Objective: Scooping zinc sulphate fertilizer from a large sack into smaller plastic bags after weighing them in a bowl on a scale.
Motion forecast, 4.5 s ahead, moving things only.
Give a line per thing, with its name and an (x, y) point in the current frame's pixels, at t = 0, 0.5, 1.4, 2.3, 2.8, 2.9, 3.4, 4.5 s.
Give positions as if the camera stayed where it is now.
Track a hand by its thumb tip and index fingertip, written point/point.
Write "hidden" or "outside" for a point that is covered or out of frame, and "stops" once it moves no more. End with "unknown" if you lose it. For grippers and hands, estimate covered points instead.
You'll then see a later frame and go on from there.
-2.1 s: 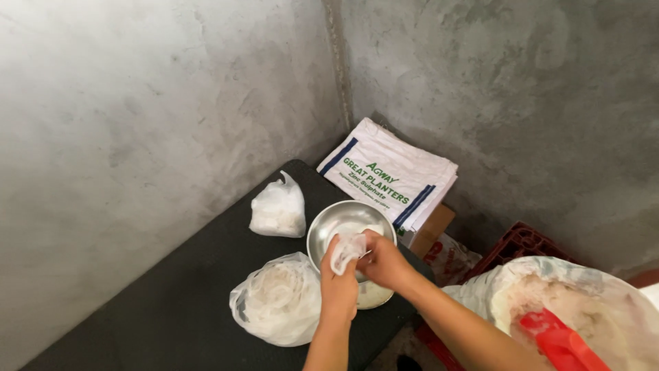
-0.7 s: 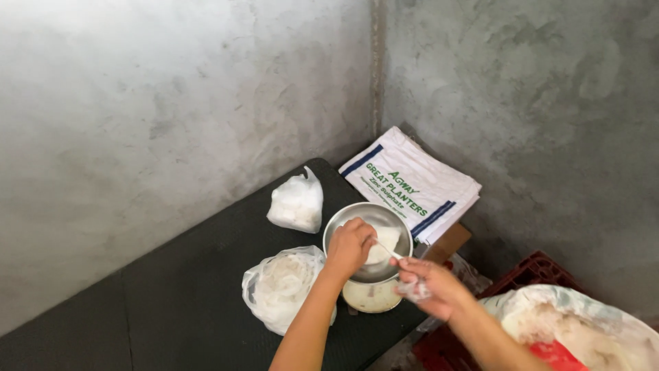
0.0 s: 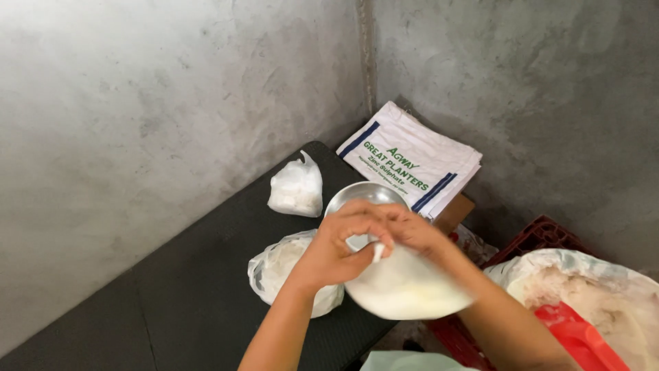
small clear plastic bag of powder: (404, 283) (365, 227) (366, 220) (362, 224) (369, 225) (373, 226) (369, 227) (345, 229)
left hand: (377, 249)/(384, 244) (356, 210)/(358, 205) (354, 215)/(355, 215) (358, 223)/(360, 226) (368, 230)/(365, 225) (367, 230)/(364, 225) (366, 239)/(345, 212) (328, 240)/(321, 233)
right hand: (375, 221)/(367, 230) (363, 219)/(356, 228) (360, 220)/(362, 216) (366, 226)/(370, 224) (373, 214)/(375, 217) (372, 211)/(374, 213) (390, 208)/(392, 207) (351, 217)/(345, 212)

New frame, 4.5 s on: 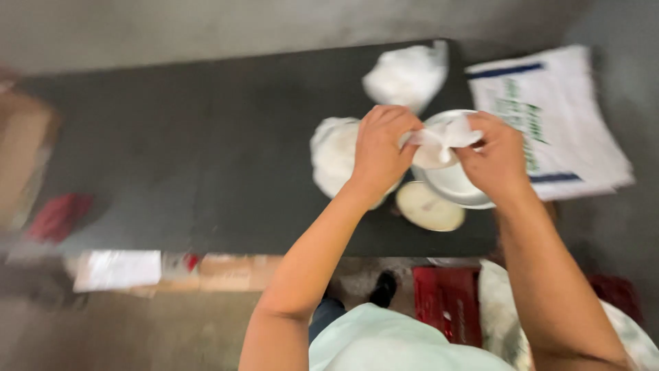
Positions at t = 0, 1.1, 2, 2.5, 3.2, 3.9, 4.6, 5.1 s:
small clear plastic bag of powder: (438, 144) (229, 188) (193, 87) (180, 85) (178, 99) stops
thin translucent plastic bag: hidden hidden hidden hidden hidden (332, 158) (381, 114) (466, 171)
left hand: (415, 141)/(417, 129) (214, 191)/(206, 188) (181, 90)/(178, 87) (179, 106)/(171, 93) (232, 141)/(229, 124) (302, 190)/(304, 178) (372, 104)/(368, 96) (438, 147)/(443, 145)
right hand: (452, 138)/(451, 130) (244, 176)/(238, 171) (206, 86)/(205, 80) (198, 109)/(191, 87) (240, 153)/(249, 129) (312, 211)/(321, 188) (408, 221)/(420, 199) (471, 197)/(476, 184)

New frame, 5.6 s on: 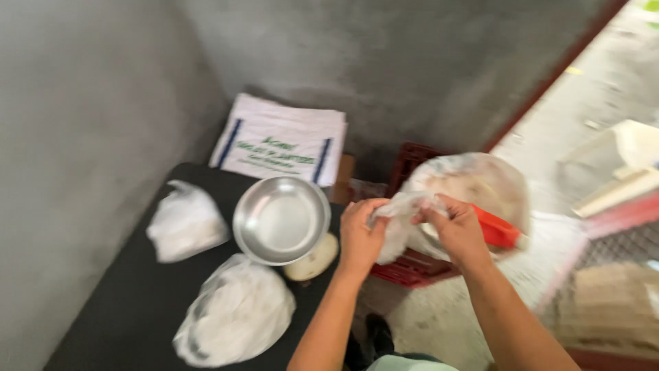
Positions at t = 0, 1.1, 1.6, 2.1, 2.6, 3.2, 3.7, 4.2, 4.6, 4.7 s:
thin translucent plastic bag: (402, 216) (495, 200) (520, 216) (452, 241) (346, 236) (277, 218) (275, 224) (282, 225) stops
left hand: (389, 218)/(386, 203) (420, 197)/(423, 192) (514, 249)/(477, 201) (397, 226)/(400, 223) (274, 253)/(276, 250) (266, 248)/(253, 234) (273, 258)/(238, 236) (293, 273)/(255, 248) (407, 264)/(378, 229) (433, 264)/(408, 228)
right hand: (422, 206)/(416, 207) (559, 197)/(551, 193) (548, 222)/(533, 190) (486, 211)/(482, 202) (397, 203)/(380, 189) (311, 221)/(296, 156) (311, 216)/(284, 172) (317, 234)/(295, 198) (426, 258)/(419, 222) (454, 251)/(452, 217)

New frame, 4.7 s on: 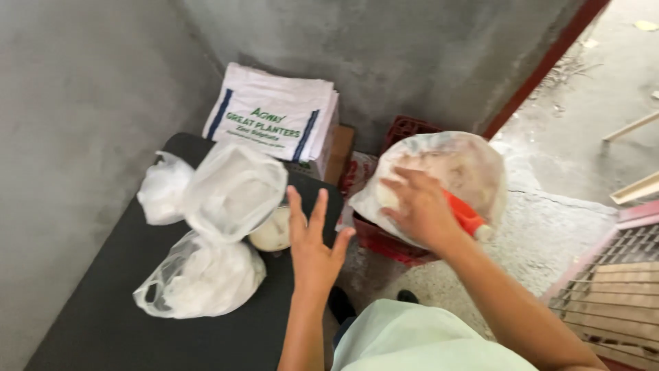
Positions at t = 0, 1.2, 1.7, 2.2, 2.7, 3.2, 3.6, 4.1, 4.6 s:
red plastic scoop: (461, 214) (410, 175) (425, 192) (439, 192) (422, 181) (403, 195) (407, 200) (407, 219) (421, 187)
left hand: (351, 226)/(320, 190) (379, 149)/(374, 154) (386, 146)/(383, 147) (384, 139)/(379, 142) (383, 142)/(378, 145) (379, 157)/(368, 148) (374, 204)/(367, 211) (386, 197)/(378, 209) (382, 198)/(373, 203)
right hand: (383, 215)/(382, 181) (429, 169)/(426, 166) (441, 183)/(444, 174) (451, 181)/(459, 178) (437, 176)/(442, 168) (433, 187)/(424, 179) (437, 183)/(429, 178) (430, 207)/(429, 203) (434, 187)/(442, 183)

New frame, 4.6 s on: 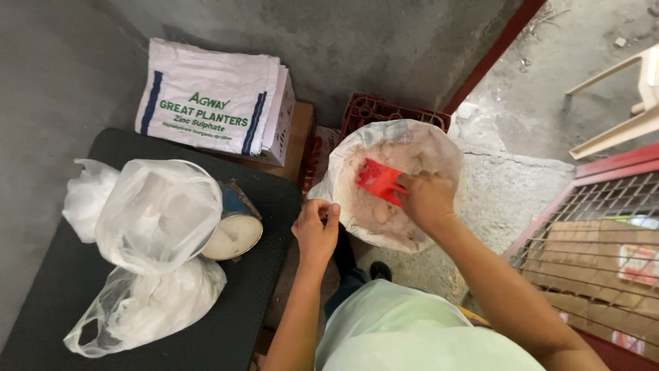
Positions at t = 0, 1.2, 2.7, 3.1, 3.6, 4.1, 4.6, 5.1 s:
red plastic scoop: (382, 181) (382, 180) (177, 234) (148, 217) (143, 225) (261, 194) (408, 206) (405, 206)
left hand: (337, 207)/(329, 211) (353, 210)/(347, 198) (181, 268)/(146, 261) (173, 264)/(147, 252) (158, 273)/(138, 256) (158, 293)/(131, 281) (330, 234)/(318, 218) (354, 230)/(339, 214)
right hand: (392, 192)/(400, 185) (399, 194)/(395, 186) (195, 232)/(202, 211) (152, 202)/(155, 202) (157, 218)/(146, 207) (288, 202)/(293, 196) (422, 211)/(423, 202) (420, 203)/(413, 194)

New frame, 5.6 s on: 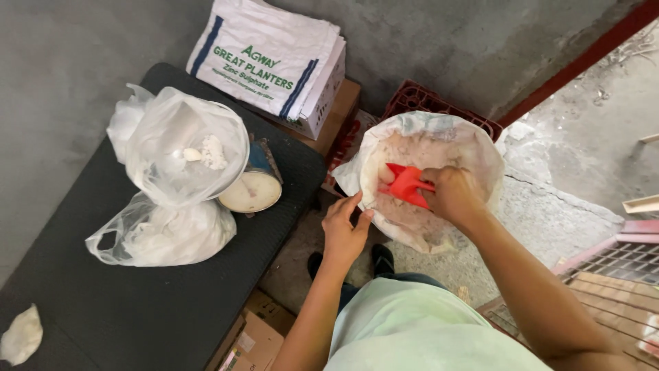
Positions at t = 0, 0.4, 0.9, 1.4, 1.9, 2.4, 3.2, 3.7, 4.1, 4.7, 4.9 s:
red plastic scoop: (409, 184) (427, 184) (298, 180) (188, 162) (178, 152) (288, 174) (450, 196) (415, 173) (418, 178) (407, 198) (365, 191)
left hand: (370, 212)/(361, 194) (359, 208)/(348, 187) (234, 206)/(212, 186) (191, 200)/(153, 184) (191, 199)/(168, 182) (203, 189)/(152, 153) (378, 173)/(367, 142) (372, 165)/(367, 135) (378, 172)/(374, 139) (351, 169)/(339, 136) (285, 181)/(264, 149)
right hand: (425, 192)/(423, 180) (451, 192)/(460, 184) (326, 185)/(334, 172) (203, 163)/(202, 148) (192, 151)/(198, 154) (313, 186)/(321, 182) (447, 221)/(468, 211) (410, 188)/(428, 185) (419, 194)/(433, 191) (418, 228)/(432, 221) (383, 216)/(392, 207)

